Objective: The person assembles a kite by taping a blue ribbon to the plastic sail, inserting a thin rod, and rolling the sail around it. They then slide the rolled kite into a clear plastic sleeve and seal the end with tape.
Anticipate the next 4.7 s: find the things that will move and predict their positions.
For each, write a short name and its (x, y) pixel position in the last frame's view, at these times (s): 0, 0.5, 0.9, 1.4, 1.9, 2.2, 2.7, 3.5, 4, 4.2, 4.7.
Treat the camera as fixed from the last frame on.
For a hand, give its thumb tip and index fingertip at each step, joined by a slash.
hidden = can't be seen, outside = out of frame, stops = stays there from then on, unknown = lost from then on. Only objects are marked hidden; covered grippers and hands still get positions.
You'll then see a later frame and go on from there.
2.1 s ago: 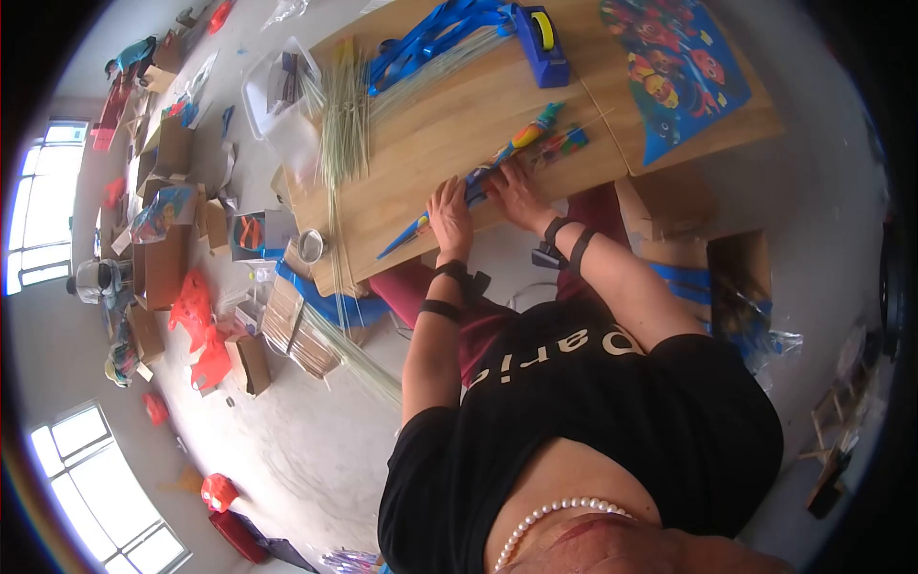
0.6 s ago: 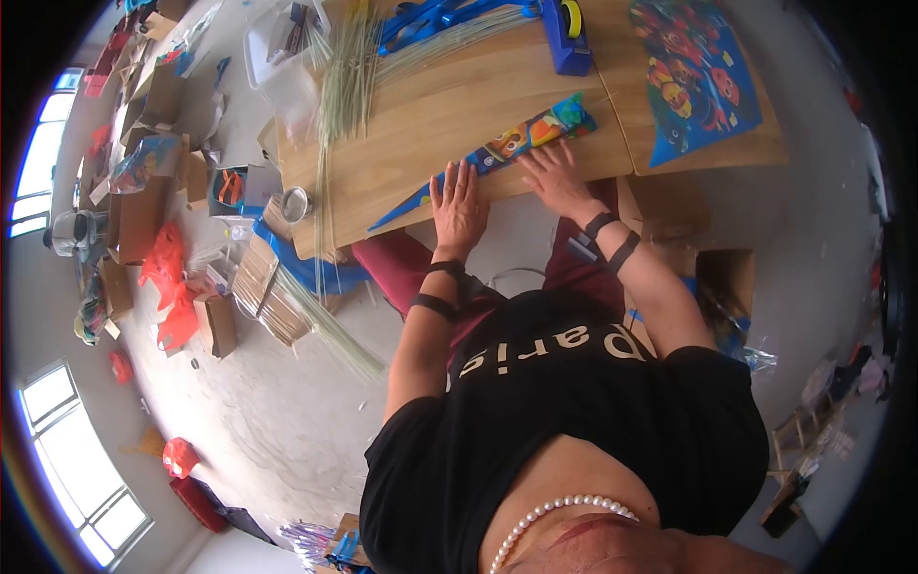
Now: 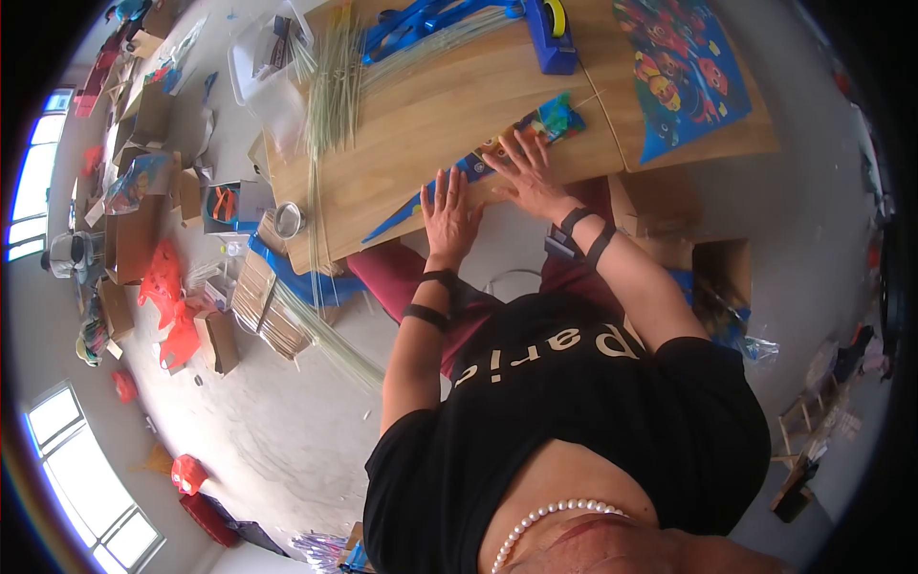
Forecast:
rolled colorful blue kite: (480, 161) (476, 171) (466, 210) (458, 177) (479, 159) (475, 151) (467, 164) (487, 169) (518, 159) (545, 181) (575, 231)
clear plastic sleeve: hidden hidden hidden hidden hidden hidden (281, 135) (259, 121) (363, 159) (403, 155) (409, 157)
left hand: (480, 205)/(464, 172) (465, 218)/(467, 187) (443, 252)/(450, 228) (317, 224)/(310, 212) (295, 199)/(281, 189) (299, 135)/(286, 130) (291, 166)/(281, 164) (253, 163)/(253, 158) (424, 187)/(420, 178) (474, 191)/(463, 186) (476, 211)/(467, 195)
right hand: (493, 190)/(484, 154) (498, 198)/(485, 162) (496, 212)/(475, 196) (531, 186)/(522, 183) (551, 178)/(549, 176) (547, 171)/(542, 166) (538, 177)/(534, 173) (560, 194)/(559, 190) (587, 199)/(587, 199) (601, 213)/(604, 216) (624, 255)/(625, 255)

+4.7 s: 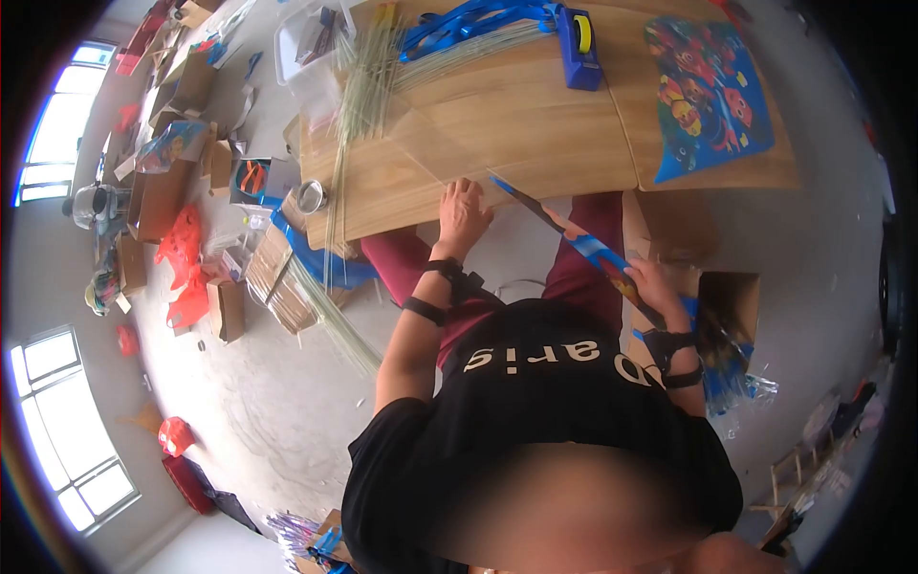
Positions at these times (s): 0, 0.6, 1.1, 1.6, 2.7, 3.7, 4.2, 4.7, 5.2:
rolled colorful blue kite: (581, 240) (592, 258) (602, 255) (607, 247) (598, 263) (542, 208) (537, 204) (525, 171) (478, 107)
clear plastic sleeve: (430, 151) (438, 150) (439, 150) (441, 148) (448, 155) (493, 152) (476, 143) (497, 138) (463, 92)
left hand: (487, 209)/(480, 193) (488, 204)/(483, 194) (498, 200)/(485, 193) (502, 189)/(483, 186) (497, 202)/(490, 200) (567, 220)/(567, 212) (521, 165)/(518, 157) (544, 174)/(547, 170) (498, 105)/(494, 95)
right hand: (627, 268)/(628, 269) (637, 282)/(636, 281) (643, 281)/(642, 282) (648, 276)/(649, 277) (641, 285)/(639, 285) (570, 225)/(576, 226) (575, 246)/(574, 236) (577, 234)/(583, 211) (572, 253)/(560, 251)

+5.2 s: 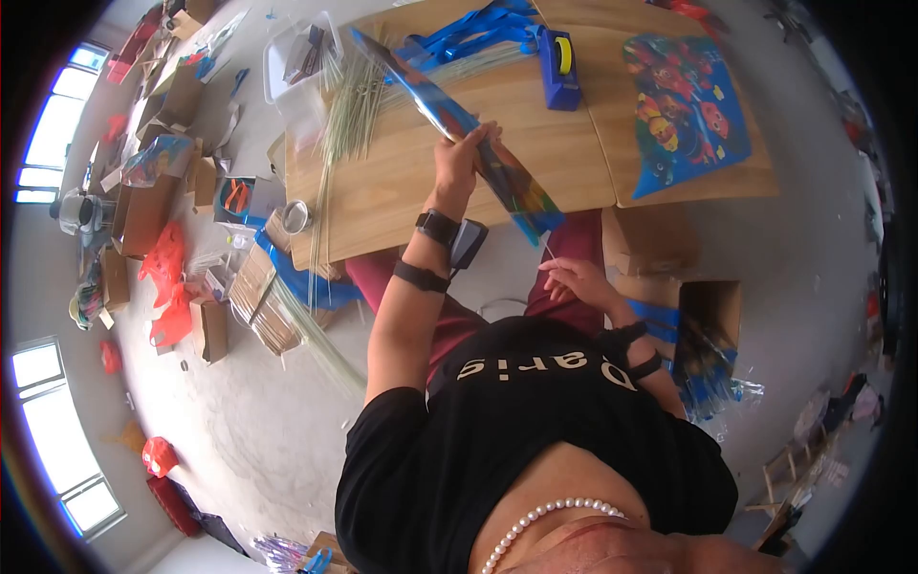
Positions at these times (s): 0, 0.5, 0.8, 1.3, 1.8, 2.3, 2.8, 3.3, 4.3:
rolled colorful blue kite: (462, 129) (441, 75) (441, 98) (460, 116) (463, 130) stops
clear plastic sleeve: (448, 115) (438, 71) (443, 104) (463, 125) (466, 141) stops
left hand: (481, 127)/(477, 118) (487, 126)/(487, 114) (495, 171)/(497, 168) (488, 216)/(493, 211) (484, 252)/(481, 240) (477, 248)/(481, 243) (479, 254)/(479, 248) (467, 252)/(451, 239) (480, 245)/(475, 234)
right hand: (553, 271)/(541, 268) (515, 246)/(506, 251) (506, 240)/(506, 228) (507, 246)/(509, 230) (502, 257)/(514, 234) (494, 248)/(509, 227) (485, 250)/(504, 232) (492, 248)/(508, 237) (503, 238)/(503, 234)

